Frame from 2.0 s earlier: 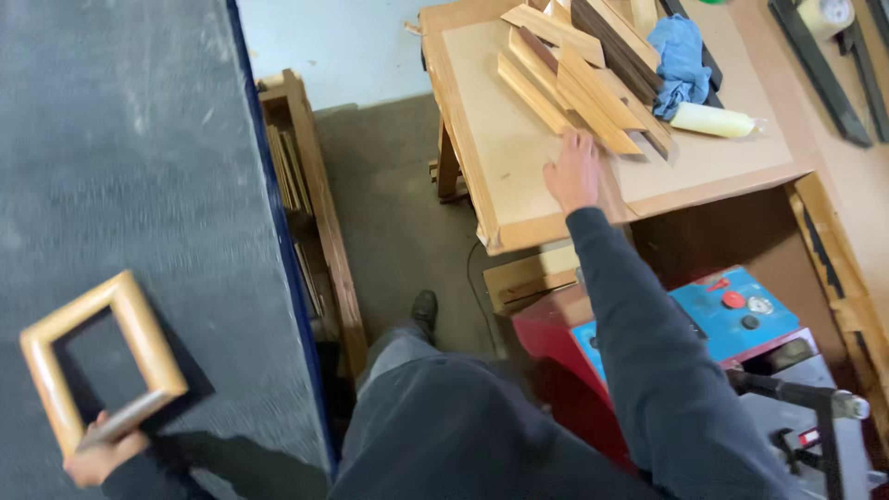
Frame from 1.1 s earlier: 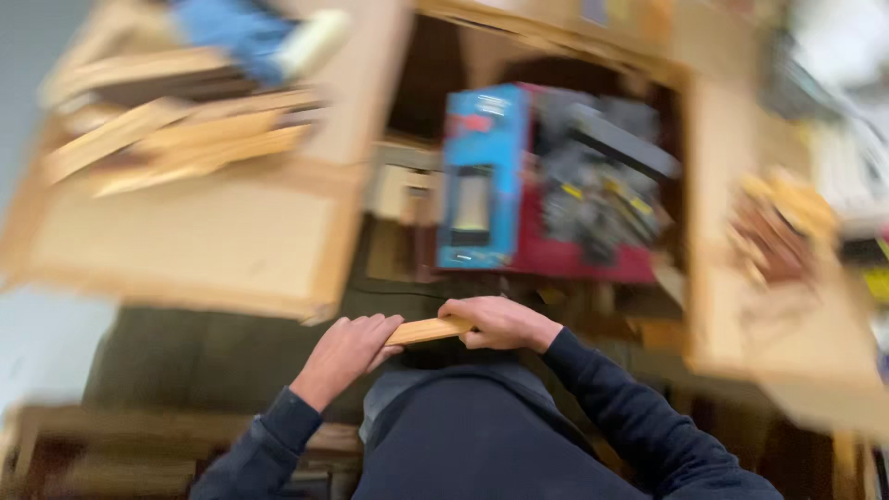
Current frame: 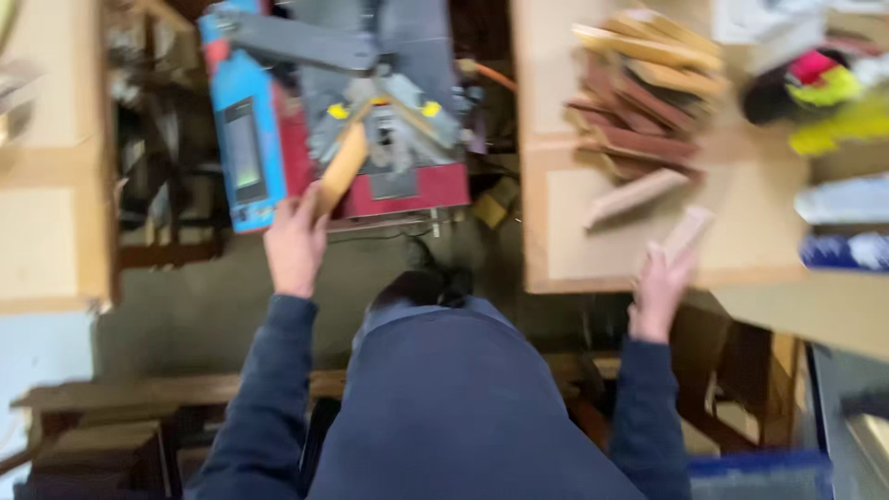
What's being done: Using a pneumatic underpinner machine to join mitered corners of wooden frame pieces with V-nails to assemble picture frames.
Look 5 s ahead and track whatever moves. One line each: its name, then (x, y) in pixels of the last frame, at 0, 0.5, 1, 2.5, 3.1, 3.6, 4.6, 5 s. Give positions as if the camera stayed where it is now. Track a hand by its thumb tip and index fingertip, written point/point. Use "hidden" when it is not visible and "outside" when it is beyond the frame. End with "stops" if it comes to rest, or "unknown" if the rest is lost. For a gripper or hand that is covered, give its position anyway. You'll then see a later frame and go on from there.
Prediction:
light wood mitered frame piece: (339, 172) (338, 154) (348, 130) (351, 130) (353, 130) (353, 123) stops
dark brown mitered frame piece: (681, 242) (607, 195) (523, 161) (414, 126) (410, 126) (403, 121) stops
left hand: (324, 219)/(315, 188) (326, 199)/(319, 162) (345, 168)/(337, 142) (353, 172)/(345, 129) (351, 173)/(349, 131) (355, 158)/(347, 124) (358, 151)/(349, 120) (358, 150)/(350, 118)
right hand: (656, 247)/(691, 242) (599, 189)/(604, 169) (515, 165)/(527, 144) (434, 166)/(423, 126) (417, 148)/(412, 111) (402, 137)/(400, 102) (397, 128)/(398, 100) (398, 128)/(398, 101)

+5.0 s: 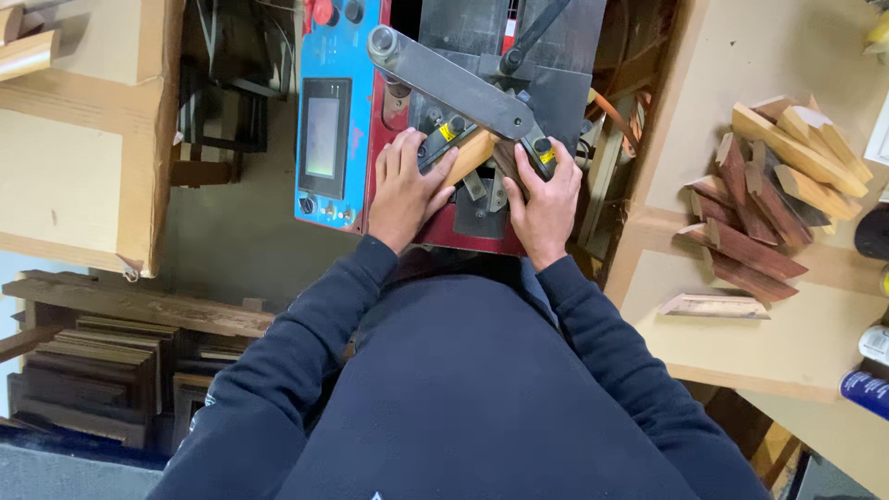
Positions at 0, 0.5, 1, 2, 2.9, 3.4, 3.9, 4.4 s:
light wood mitered frame piece: (464, 161) (466, 159) (465, 162) (463, 164) (457, 175) (371, 344) outside outside
dark brown mitered frame piece: (510, 167) (510, 166) (511, 168) (515, 175) (524, 181) (426, 326) (278, 483) outside
left hand: (453, 184)/(456, 151) (453, 185)/(456, 152) (453, 186)/(454, 153) (449, 193)/(449, 159) (432, 217)/(422, 195) (395, 345)/(382, 334) outside outside
right hand: (505, 175)/(516, 148) (506, 177)/(517, 149) (507, 177)/(519, 150) (512, 188)/(521, 155) (535, 219)/(543, 183) (458, 338)/(427, 318) (352, 434)/(305, 432) (386, 354)/(358, 338)

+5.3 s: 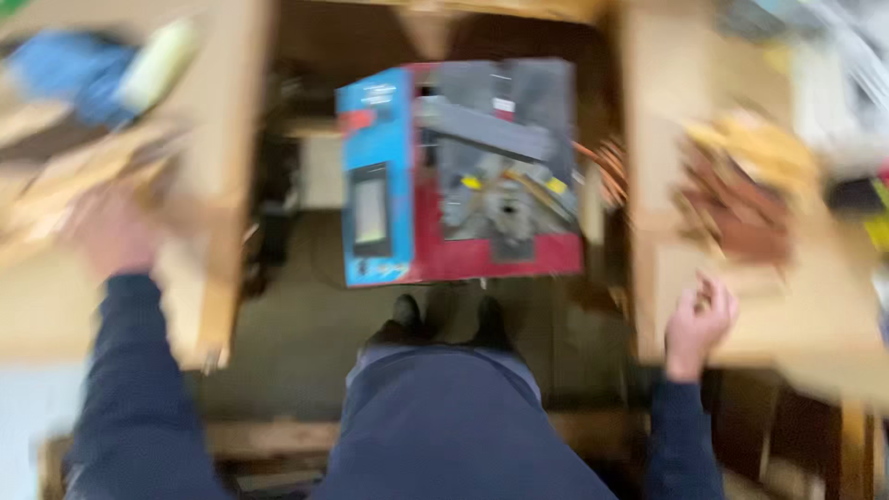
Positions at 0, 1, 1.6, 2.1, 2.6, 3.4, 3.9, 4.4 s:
light wood mitered frame piece: (104, 174) (331, 245) (445, 204) (440, 200) (442, 198) (455, 185) stops
dark brown mitered frame piece with pale edge: (743, 283) (728, 246) (742, 234) (604, 204) (542, 178) (526, 165) (523, 162) (511, 160)
left hand: (136, 215)/(132, 196) (324, 282)/(318, 236) (449, 204)/(461, 183) (468, 189)/(478, 164) (466, 191)/(470, 168) (450, 213)/(460, 177) stops
right hand: (693, 297)/(698, 272) (714, 257)/(703, 260) (680, 236)/(683, 225) (585, 239)/(574, 208) (534, 207)/(525, 177) (543, 207)/(539, 184) (535, 205)/(534, 180) (504, 190)/(502, 153)

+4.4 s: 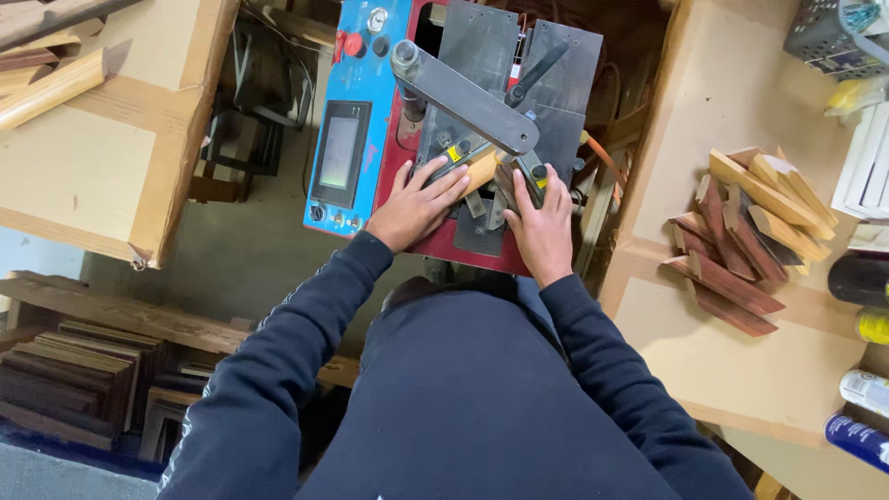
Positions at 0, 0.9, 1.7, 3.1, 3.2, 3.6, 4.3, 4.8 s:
light wood mitered frame piece: (458, 183) (461, 182) (462, 182) (463, 183) (464, 186) (451, 185) (445, 188) (360, 316)
dark brown mitered frame piece with pale edge: (513, 194) (510, 190) (509, 189) (510, 190) (509, 193) (519, 200) (520, 200) (419, 280)
left hand: (447, 208)/(471, 179) (450, 208)/(473, 177) (454, 204)/(474, 176) (451, 203)/(473, 177) (452, 203)/(473, 177) (419, 218)/(415, 199) (416, 230)/(407, 204) (362, 366)/(337, 343)
right hand: (506, 210)/(517, 173) (507, 204)/(518, 170) (506, 197)/(517, 169) (506, 197)/(519, 171) (506, 199)/(519, 174) (526, 230)/(531, 191) (526, 237)/(532, 198) (426, 306)/(409, 271)

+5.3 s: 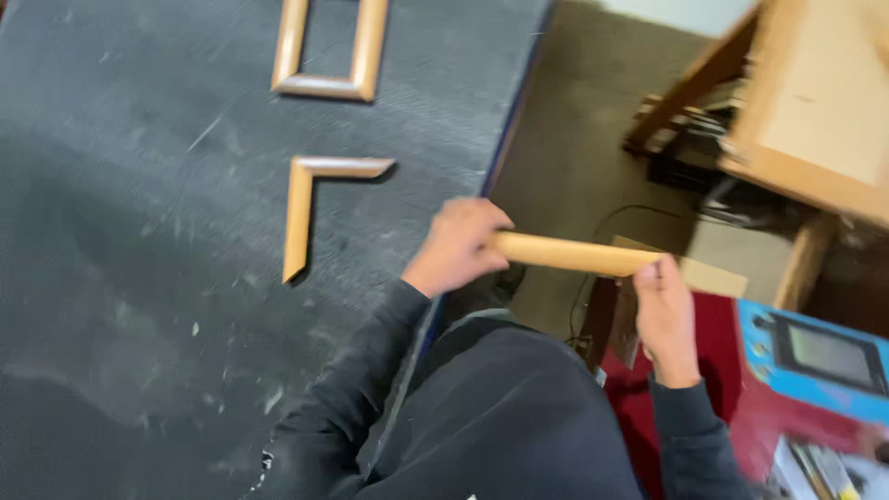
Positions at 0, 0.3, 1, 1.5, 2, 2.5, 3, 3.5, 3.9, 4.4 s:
light wood mitered frame piece: (297, 219) (336, 161) (585, 346) (691, 391) (717, 407) (721, 409) (724, 409) (730, 411) (747, 418) (781, 433)
dark brown mitered frame piece: (343, 167) (394, 133) (676, 296) (813, 399) (839, 406) (841, 409) (841, 409) (846, 412) (859, 418) (860, 418)
light wood mitered frame piece: (572, 254) (694, 220) (734, 422) (777, 468) (789, 467) (797, 467) (795, 455) (796, 454) (795, 453) (806, 452)
dark brown mitered frame piece with pale edge: (650, 299) (681, 346) (633, 461) (671, 464) (684, 461) (693, 466) (690, 465) (694, 467) (697, 468) (728, 476)
left hand: (507, 264)/(509, 226) (368, 150)/(366, 109) (622, 281)/(645, 270) (738, 353)/(767, 356) (763, 374)/(796, 376) (769, 386)/(810, 387) (771, 387)/(812, 388) (771, 387)/(813, 389) (779, 389)/(820, 390) (787, 392)/(819, 388)
right hand: (650, 269)/(643, 264) (767, 300)/(762, 291) (716, 474)/(729, 461) (735, 489)/outside (754, 488)/outside (755, 475)/outside (773, 452)/(825, 459) (777, 452)/(828, 461) (773, 450)/(824, 458) (783, 451)/(829, 458)

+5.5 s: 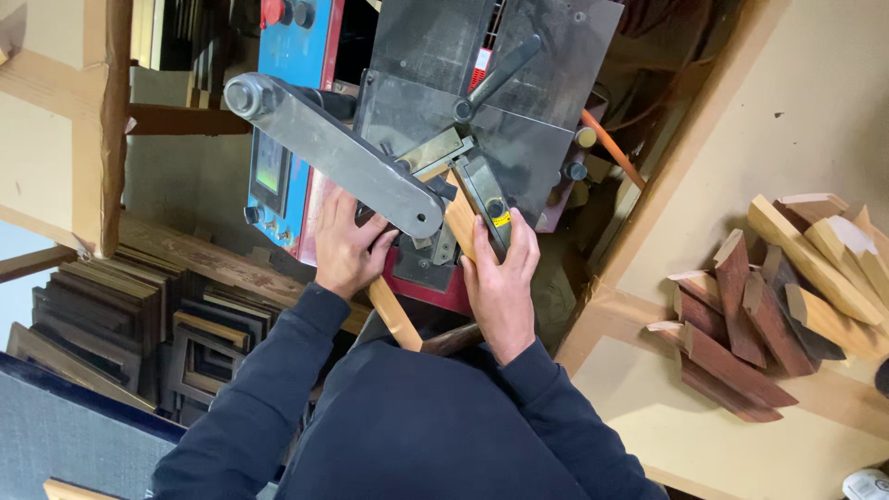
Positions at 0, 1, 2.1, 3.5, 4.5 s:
light wood mitered frame piece: (392, 308) (387, 319) (384, 287) (384, 294) (296, 432)
dark brown mitered frame piece: (393, 211) (405, 213) (392, 210) (386, 217) (375, 436)
light wood mitered frame piece: (468, 231) (465, 241) (472, 240) (476, 259) (312, 362)
dark brown mitered frame piece with pale edge: (453, 340) (447, 351) (458, 336) (468, 344) (227, 371)
left hand: (398, 226)/(387, 217) (395, 231)/(397, 206) (425, 349)/(435, 329) (429, 362)/(435, 358) (220, 327)/(241, 327)
right hand: (466, 252)/(478, 220) (460, 254)/(474, 226) (462, 255)/(472, 223) (506, 317)/(508, 292) (377, 387)/(347, 366)

